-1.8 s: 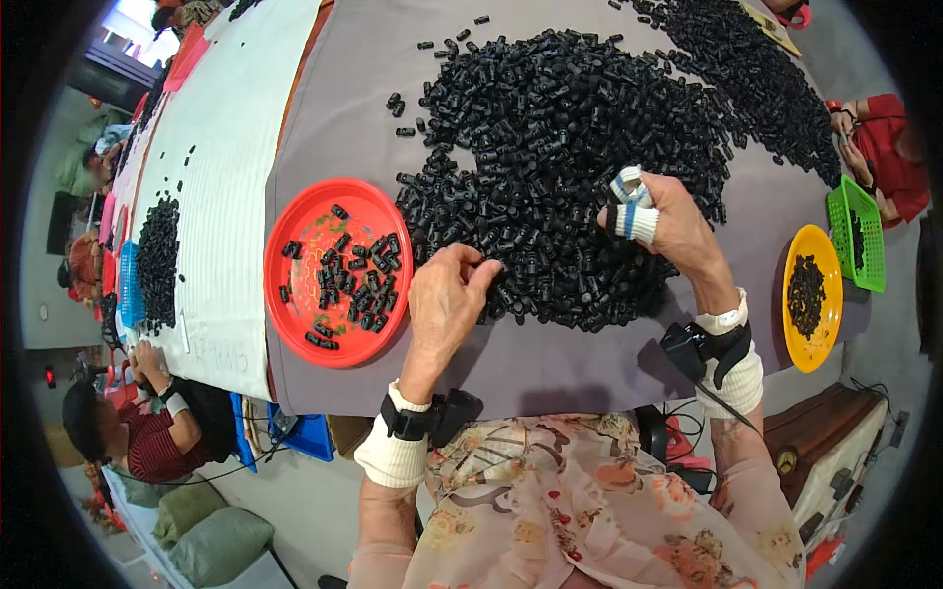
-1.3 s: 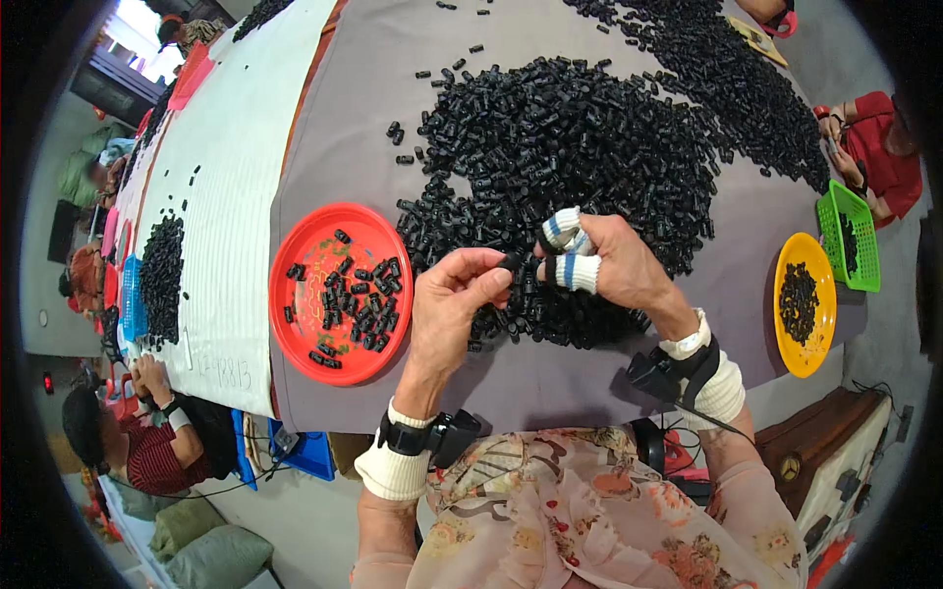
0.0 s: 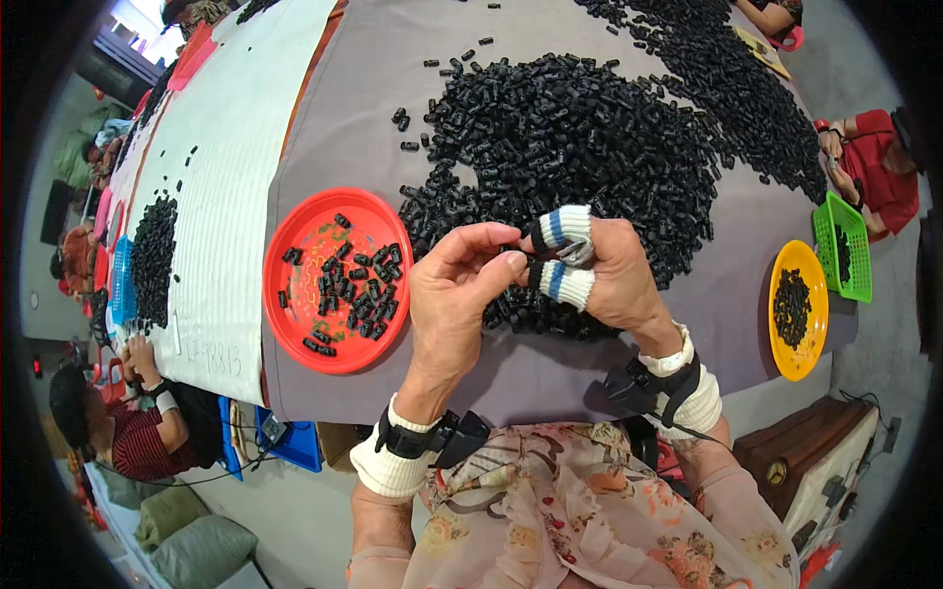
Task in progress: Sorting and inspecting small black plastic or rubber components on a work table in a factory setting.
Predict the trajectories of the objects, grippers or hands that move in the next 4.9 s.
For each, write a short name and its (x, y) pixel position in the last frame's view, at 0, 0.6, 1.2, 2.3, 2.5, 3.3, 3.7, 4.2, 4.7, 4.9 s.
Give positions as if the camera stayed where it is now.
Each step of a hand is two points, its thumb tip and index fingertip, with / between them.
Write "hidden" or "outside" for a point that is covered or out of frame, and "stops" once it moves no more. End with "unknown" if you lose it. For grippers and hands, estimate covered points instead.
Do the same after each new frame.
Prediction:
small metal trimming blade: (572, 253) (581, 245) (568, 262) (563, 258) (546, 251) (521, 245) (520, 244) (526, 247) stops
small black cylindrical component: (520, 250) (521, 254) (513, 254) (503, 253) (512, 259) (515, 267) stops
left hand: (512, 256)/(511, 230) (513, 259)/(507, 223) (510, 262)/(502, 226) (476, 247)/(488, 223) (485, 248)/(498, 224) (491, 247)/(508, 225) (495, 245)/(511, 224) (495, 249)/(513, 229) stops
right hand: (531, 273)/(532, 246) (540, 267)/(532, 238) (529, 278)/(533, 245) (520, 283)/(543, 255) (518, 295)/(539, 255) (520, 298)/(550, 255) (518, 294)/(547, 256) (521, 298)/(552, 260) (517, 306)/(550, 262) (515, 305)/(545, 267)

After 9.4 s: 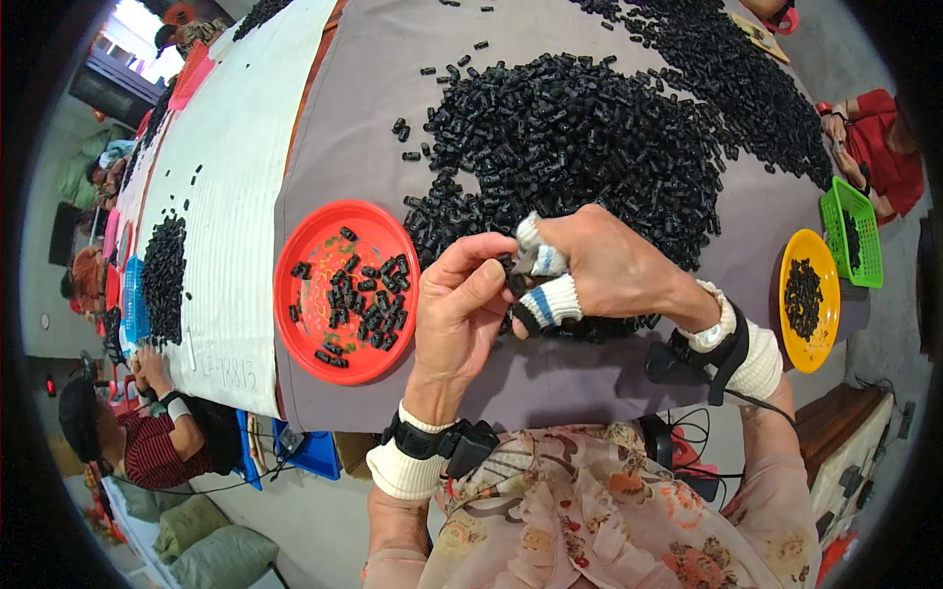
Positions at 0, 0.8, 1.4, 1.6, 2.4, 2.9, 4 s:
small metal trimming blade: (526, 262) (529, 252) (579, 181) (605, 163) (560, 237) (549, 240) (575, 237)
small black cylindrical component: (513, 275) (506, 256) (399, 261) (357, 262) hidden hidden hidden
small black cylindrical component: hidden hidden hidden hidden (492, 252) (510, 257) (529, 249)
left hand: (496, 266)/(507, 241) (501, 263)/(494, 238) (398, 271)/(388, 250) (369, 281)/(361, 265) (465, 241)/(486, 227) (484, 244)/(508, 233) (501, 263)/(521, 250)
right hand: (522, 319)/(548, 273) (519, 291)/(528, 244) (555, 222)/(571, 207) (581, 191)/(595, 198) (535, 271)/(542, 236) (522, 271)/(515, 229) (537, 266)/(530, 222)

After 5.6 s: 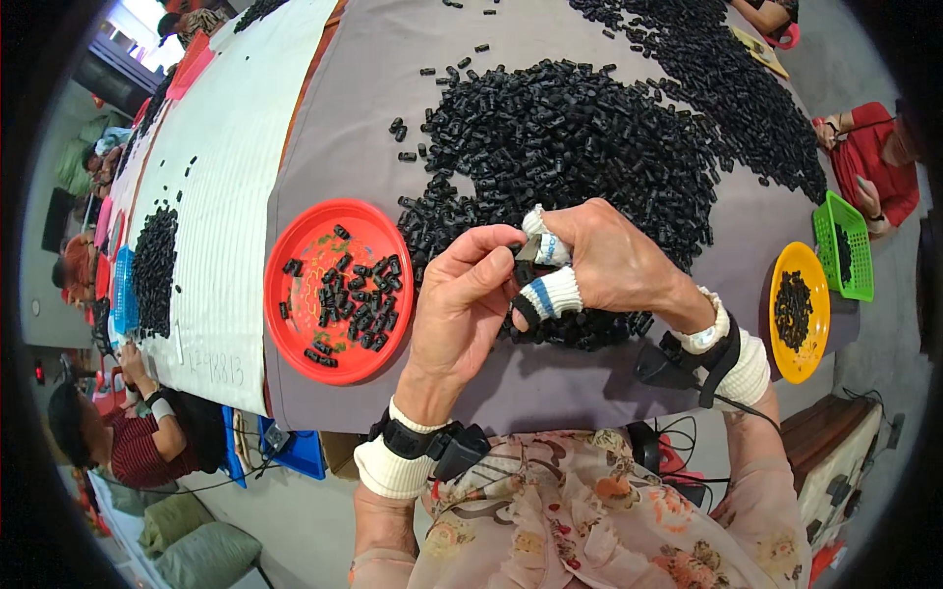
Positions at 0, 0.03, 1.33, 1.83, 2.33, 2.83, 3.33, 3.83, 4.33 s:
small metal trimming blade: (529, 249) (529, 249) (528, 256) (523, 268) (523, 255) stops

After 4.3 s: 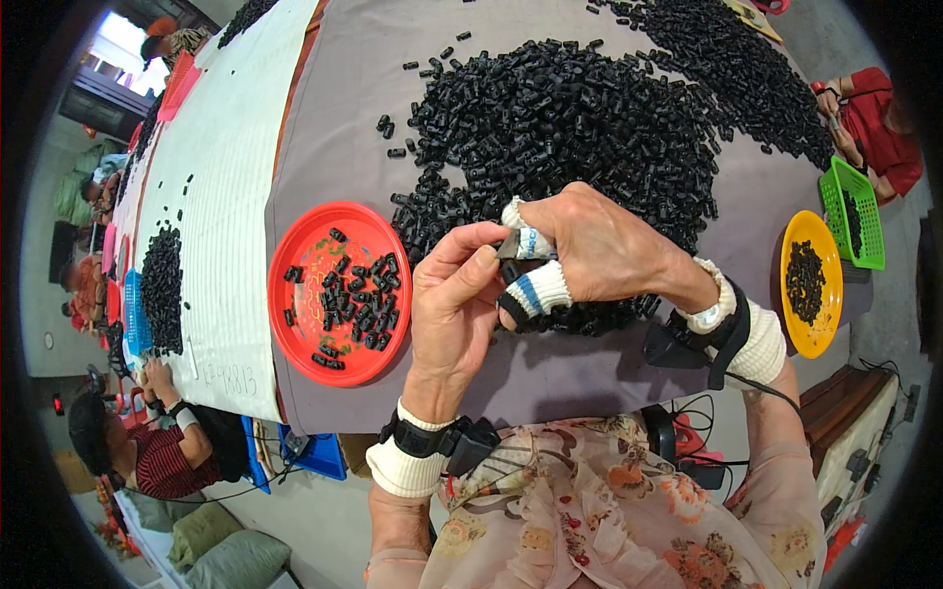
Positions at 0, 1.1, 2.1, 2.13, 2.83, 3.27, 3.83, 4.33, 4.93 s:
small metal trimming blade: (510, 244) (511, 243) (538, 242) (538, 241) (568, 220) (574, 212) (593, 188) (589, 200) (560, 235)
small black cylindrical component: (508, 269) (507, 271) (508, 257) (508, 258) (530, 219) hidden hidden hidden hidden
left hand: (481, 250)/(495, 226) (483, 250)/(496, 226) (482, 244)/(480, 202) (488, 245)/(481, 204) (534, 229)/(513, 209) (534, 220)/(513, 204) (361, 282)/(351, 269) (536, 253)/(520, 243) (499, 248)/(494, 227)
right hand: (510, 308)/(541, 254) (511, 304)/(545, 251) (525, 280)/(514, 227) (524, 279)/(513, 227) (530, 258)/(526, 211) (535, 239)/(533, 198) (583, 192)/(571, 191) (586, 219)/(580, 219) (545, 257)/(532, 235)

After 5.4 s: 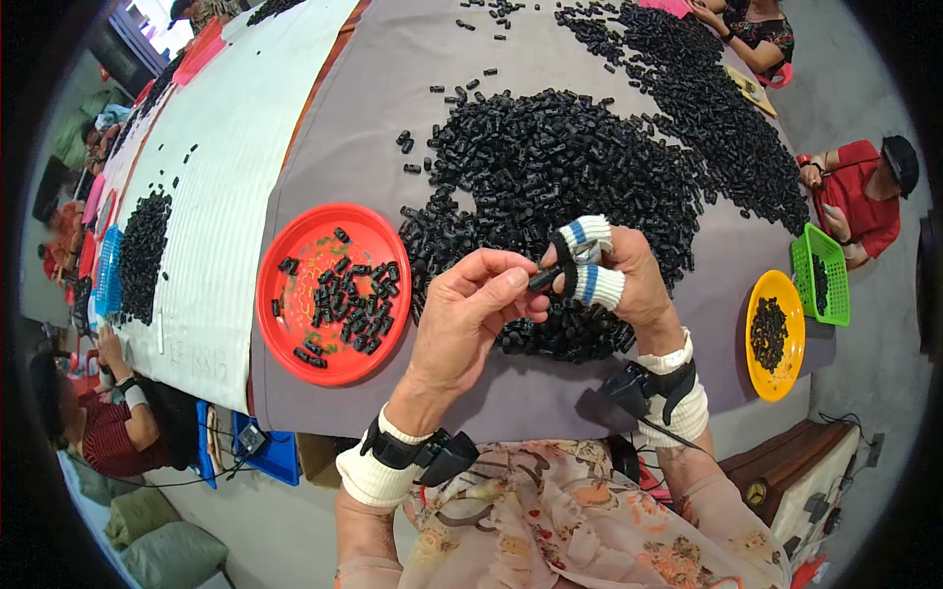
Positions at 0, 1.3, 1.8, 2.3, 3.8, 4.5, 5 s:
small metal trimming blade: (586, 255) (569, 240) (547, 243) (532, 248) (521, 261) (517, 276) (528, 261)
small black cylindrical component: (542, 278) (536, 266) (515, 262) (514, 266) (520, 281) (510, 281) (517, 281)
left hand: (511, 270)/(527, 267) (518, 267)/(532, 258) (491, 246)/(515, 232) (492, 250)/(510, 232) (504, 263)/(513, 245) (503, 262)/(510, 247) (495, 266)/(507, 247)
right hand: (560, 277)/(549, 256) (548, 260)/(539, 237) (542, 263)/(549, 254) (523, 300)/(542, 264) (515, 307)/(550, 270) (512, 307)/(540, 273) (519, 313)/(543, 273)

